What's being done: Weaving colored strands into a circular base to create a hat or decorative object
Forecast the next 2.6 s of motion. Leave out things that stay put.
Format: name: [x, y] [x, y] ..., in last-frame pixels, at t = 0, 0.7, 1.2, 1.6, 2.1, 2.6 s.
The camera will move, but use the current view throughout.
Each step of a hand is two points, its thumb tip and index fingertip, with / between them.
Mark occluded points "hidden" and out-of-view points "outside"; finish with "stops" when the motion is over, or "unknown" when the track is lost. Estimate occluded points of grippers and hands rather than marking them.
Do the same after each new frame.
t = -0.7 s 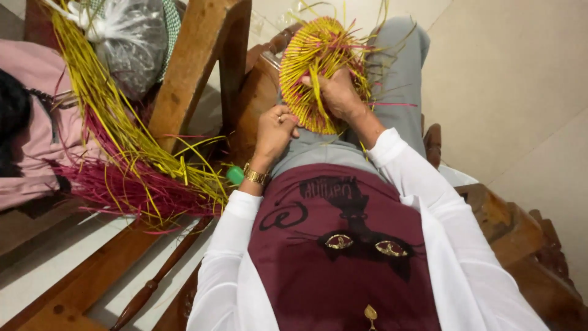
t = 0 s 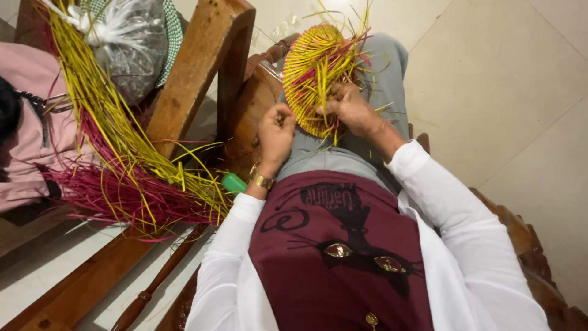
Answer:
left hand: [293, 117]/[292, 110] [308, 99]/[306, 90] [302, 103]/[304, 99] [310, 108]/[304, 99] [309, 104]/[308, 98] [306, 104]/[305, 102]
right hand: [317, 112]/[318, 105] [317, 131]/[306, 127] [313, 109]/[309, 100] [311, 105]/[309, 93] [312, 106]/[315, 98] [306, 117]/[308, 105]

